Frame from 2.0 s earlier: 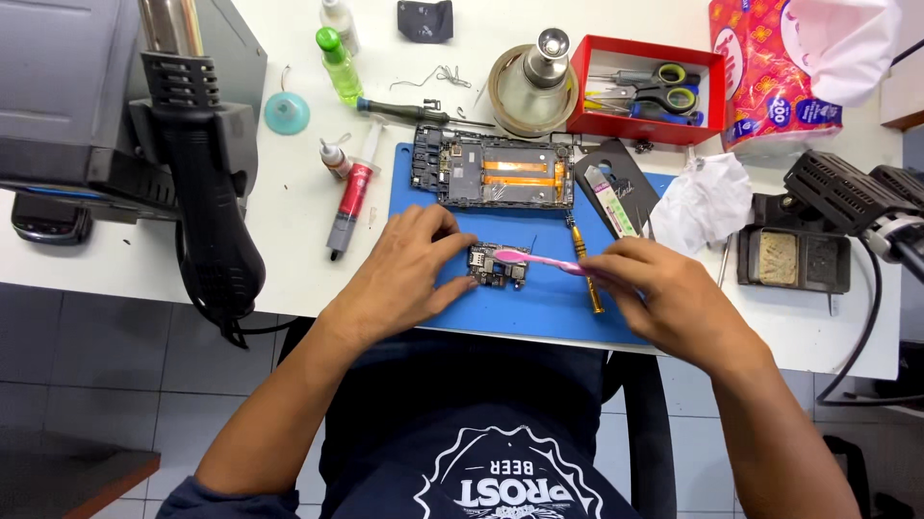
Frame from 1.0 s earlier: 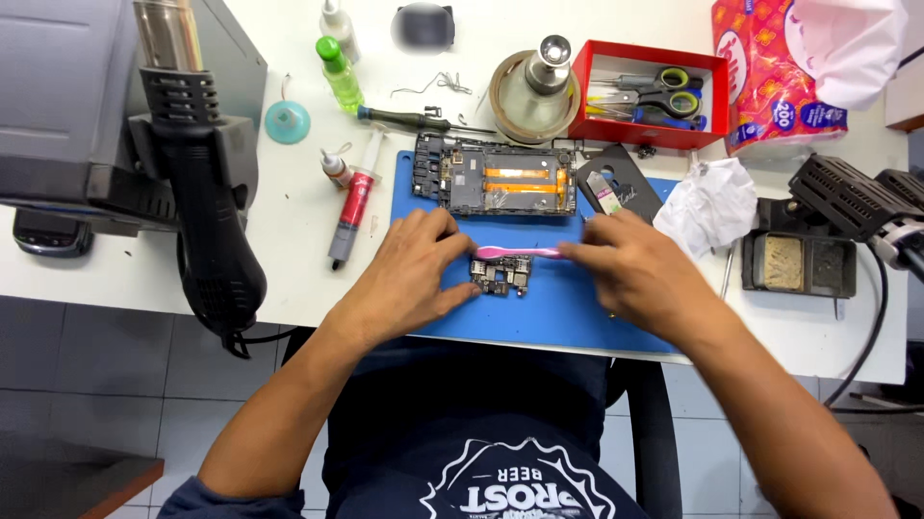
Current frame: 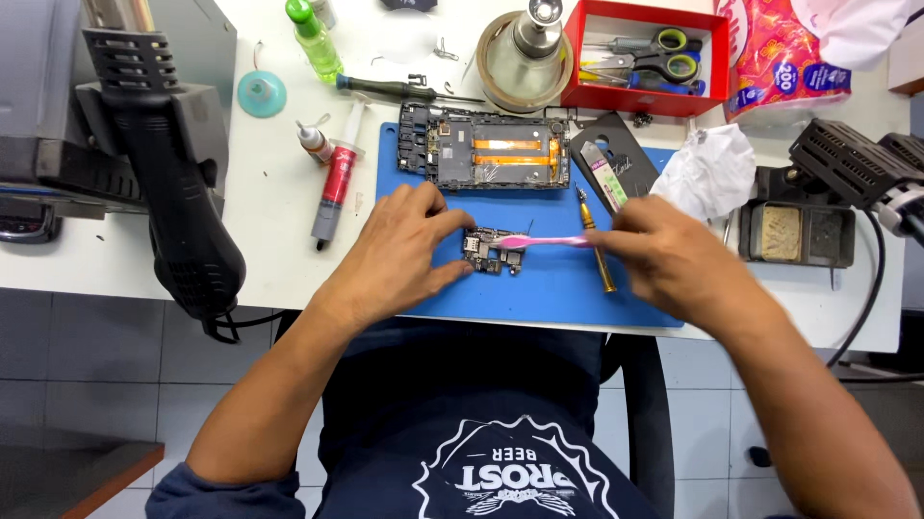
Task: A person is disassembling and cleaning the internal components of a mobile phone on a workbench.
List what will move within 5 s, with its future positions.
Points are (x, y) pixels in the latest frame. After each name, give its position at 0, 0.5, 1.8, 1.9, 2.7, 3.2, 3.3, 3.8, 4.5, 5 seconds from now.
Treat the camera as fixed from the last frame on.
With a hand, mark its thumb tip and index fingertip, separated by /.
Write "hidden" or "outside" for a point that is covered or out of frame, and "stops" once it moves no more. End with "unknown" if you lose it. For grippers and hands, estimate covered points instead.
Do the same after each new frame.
pink toothbrush: (566, 241) (569, 249) (555, 266) (561, 254) (532, 227) (537, 236) (534, 250) (599, 197) (592, 204) (586, 206)
left hand: (469, 268)/(471, 226) (471, 267)/(473, 226) (466, 265)/(464, 232) (467, 265)/(465, 230) (464, 266)/(466, 227) (460, 269)/(465, 230) (460, 268)/(463, 229) (474, 249)/(471, 246) (474, 269)/(481, 221) (474, 269)/(484, 197)
right hand: (619, 253)/(579, 243) (622, 260)/(582, 252) (614, 251)/(594, 262) (611, 246)/(599, 256) (586, 223)/(562, 235) (591, 234)/(568, 242) (584, 244)/(564, 258) (641, 221)/(625, 206) (626, 229)/(613, 213) (622, 231)/(609, 216)

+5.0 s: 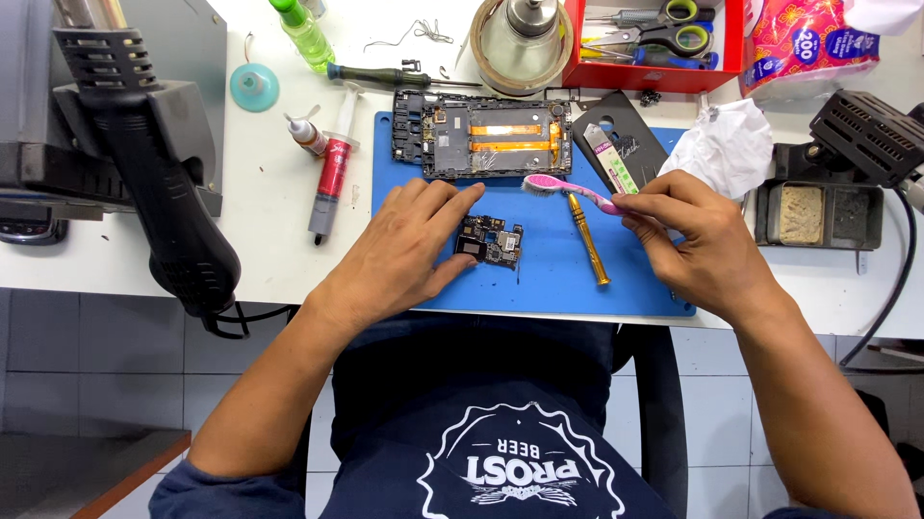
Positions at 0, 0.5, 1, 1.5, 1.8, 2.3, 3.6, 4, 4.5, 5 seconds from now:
pink toothbrush: (588, 193) (588, 195) (586, 195) (564, 201) (561, 197) (584, 179) (595, 19) (544, 228) (563, 239) (552, 229)
left hand: (473, 262)/(480, 187) (472, 260)/(483, 188) (472, 258)/(479, 207) (471, 259)/(479, 212) (473, 246)/(476, 229) (474, 259)/(473, 226) (469, 257)/(477, 202) (462, 258)/(475, 206) (459, 256)/(465, 215) (455, 256)/(463, 217)
right hand: (626, 218)/(611, 204) (626, 221)/(611, 206) (627, 222)/(609, 205) (608, 226)/(591, 211) (601, 216)/(585, 209) (620, 202)/(605, 194) (637, 83)/(613, 56) (600, 249)/(569, 234) (622, 238)/(591, 242) (613, 231)/(575, 237)

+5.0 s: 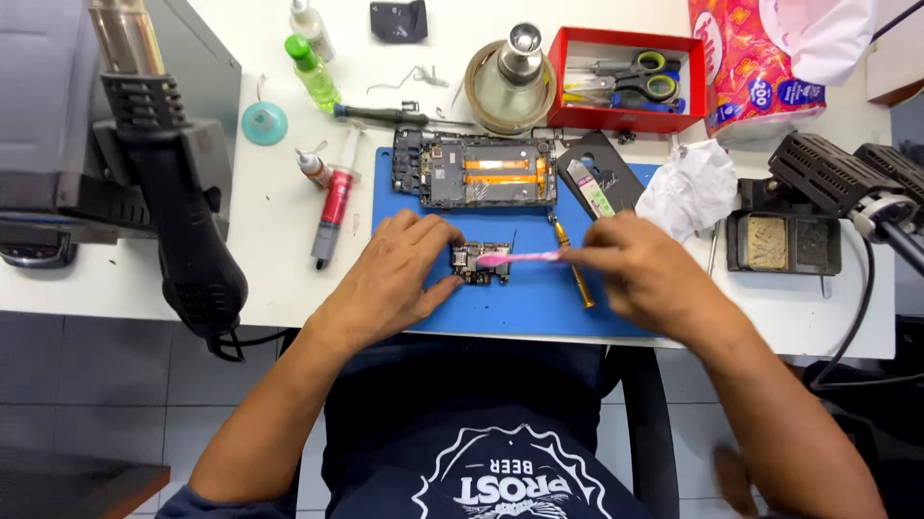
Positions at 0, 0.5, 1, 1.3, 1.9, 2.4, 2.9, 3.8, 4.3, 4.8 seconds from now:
pink toothbrush: (543, 257) (541, 252) (512, 247) (518, 250) (530, 265) (552, 269) (532, 256) (593, 266) (660, 259) (660, 259)
small phone circuit board: (481, 262) (482, 264) (480, 268) (484, 269) (481, 263) (481, 264) (484, 264) (527, 256) (547, 259) (547, 259)
white tissue sheet: (823, 36) (823, 36) (823, 36) (823, 36) (823, 36) (823, 36) (823, 36) (823, 36) (823, 36) (833, 13)
left hand: (452, 281)/(460, 245) (455, 280)/(463, 244) (455, 283)/(464, 215) (455, 283)/(464, 196) (451, 282)/(458, 195) (449, 282)/(462, 196) (452, 282)/(460, 201) (562, 253)/(564, 213) (771, 172)/(770, 160) (764, 152)/(786, 103)
right hand: (599, 258)/(564, 264) (596, 252)/(560, 258) (569, 248)/(533, 256) (572, 250)/(541, 261) (590, 258)/(560, 272) (608, 262)/(577, 271) (587, 268)/(553, 265) (597, 289)/(604, 257) outside (825, 131)/(819, 95)

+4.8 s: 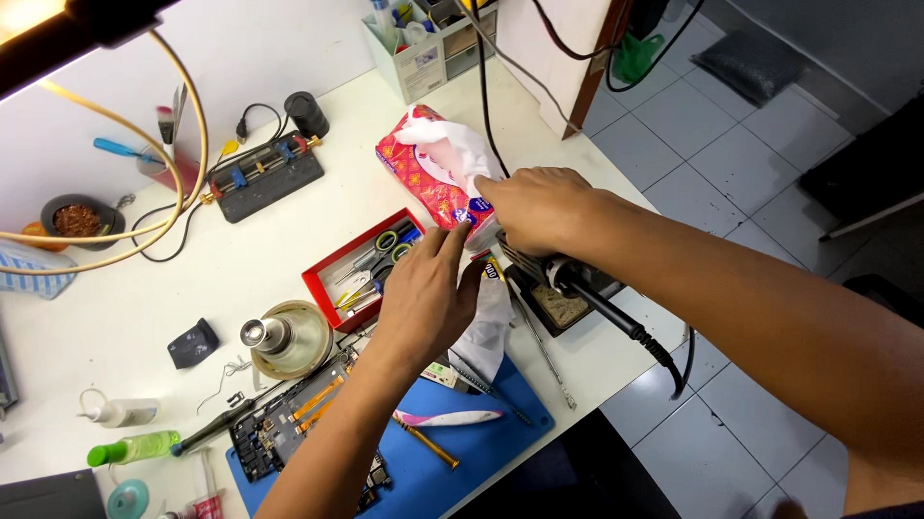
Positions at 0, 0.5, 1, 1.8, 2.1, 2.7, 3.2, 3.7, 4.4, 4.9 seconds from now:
pink toothbrush: (449, 418) (449, 418) (449, 418) (403, 405) (434, 385) (394, 476) (398, 444) (393, 467) (381, 497) (393, 487)
white tissue sheet: (455, 151) (435, 154) (444, 242) (358, 497) (366, 480) (354, 477) stops
left hand: (479, 269)/(468, 227) (468, 253)/(425, 192) (371, 303)/(365, 293) outside/(268, 494) (298, 518)/(258, 480) (370, 516)/(335, 486) (368, 504)/(332, 479) (359, 507)/(326, 483) outside/(325, 481) outside/(324, 489)
right hand: (507, 224)/(492, 198) (499, 213)/(463, 182) (504, 268)/(528, 268) (428, 415)/(429, 399) (438, 396)/(444, 385) (441, 479)/(421, 471) (439, 455)/(428, 445) (442, 470)/(416, 464) (432, 476)/(404, 485) (443, 463)/(409, 476)

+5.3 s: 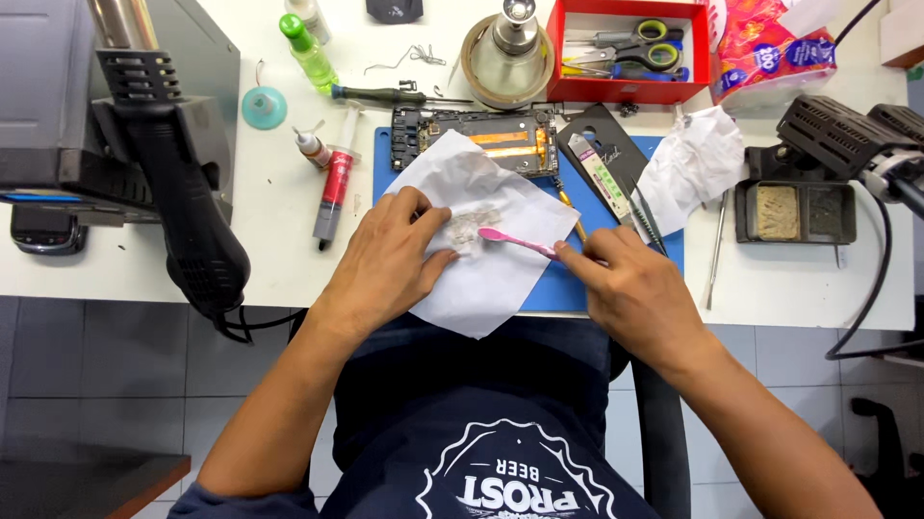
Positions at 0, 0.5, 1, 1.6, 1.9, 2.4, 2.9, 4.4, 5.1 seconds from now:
pink toothbrush: (537, 248) (567, 216) (593, 190) (532, 240) (532, 240) (521, 240) (491, 259) (530, 254) (541, 251)
white tissue sheet: (471, 234) (459, 223) (458, 138) (466, 196) stops
left hand: (448, 255)/(446, 217) (479, 328)/(481, 282) (394, 139)/(398, 149) (491, 288)/(482, 231) (464, 266)/(460, 218) (457, 256)/(448, 220) (449, 260)/(440, 212) (451, 256)/(447, 219) (445, 253)/(451, 213)
right hand: (595, 258)/(562, 255) (603, 235)/(591, 232) (623, 228)/(611, 218) (571, 273)/(553, 256) (577, 278)/(551, 255) (577, 278)/(544, 255) (547, 287)/(514, 267) (590, 269)/(555, 260) (601, 267)/(565, 258)

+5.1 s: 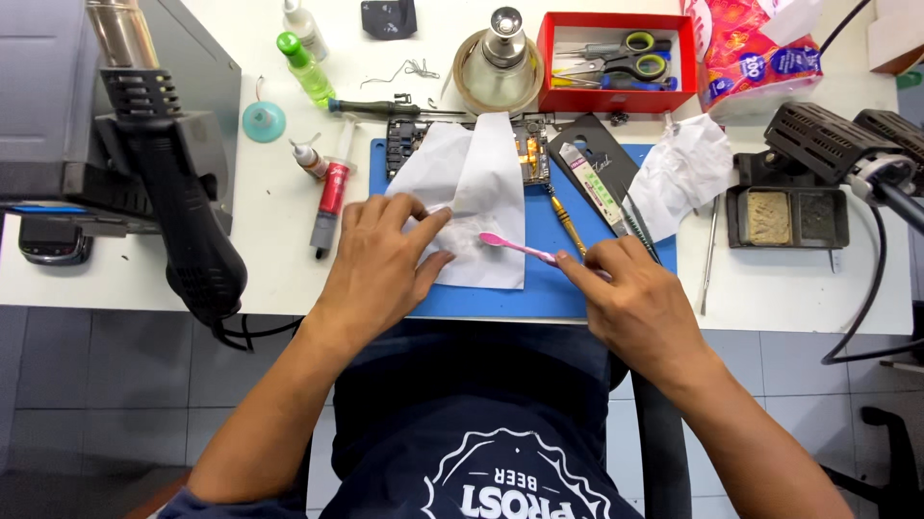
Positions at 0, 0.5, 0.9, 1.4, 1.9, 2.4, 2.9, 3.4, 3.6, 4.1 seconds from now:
pink toothbrush: (537, 254) (595, 194) (585, 196) (624, 171) (590, 176) (599, 195) (620, 194) (617, 190) (614, 190) (609, 187)
white tissue sheet: (462, 206) (456, 163) (454, 194) (398, 144) (473, 212) (511, 211) (429, 169) (421, 168) (440, 186) (461, 174)
left hand: (442, 256)/(448, 216) (403, 193)/(412, 187) (510, 287)/(502, 225) (348, 162)/(361, 152) (426, 223)/(430, 167) (504, 287)/(488, 233) (452, 232)/(461, 221) (455, 221)/(455, 220) (466, 242)/(471, 240) (488, 236)/(494, 232)
right hand: (596, 269)/(561, 260) (624, 235)/(613, 222) (607, 237)/(602, 221) (630, 220)/(627, 203) (599, 220)/(597, 198) (606, 237)/(605, 215) (624, 235)/(622, 218) (621, 232)/(620, 216) (618, 232)/(617, 216) (612, 230)/(611, 215)

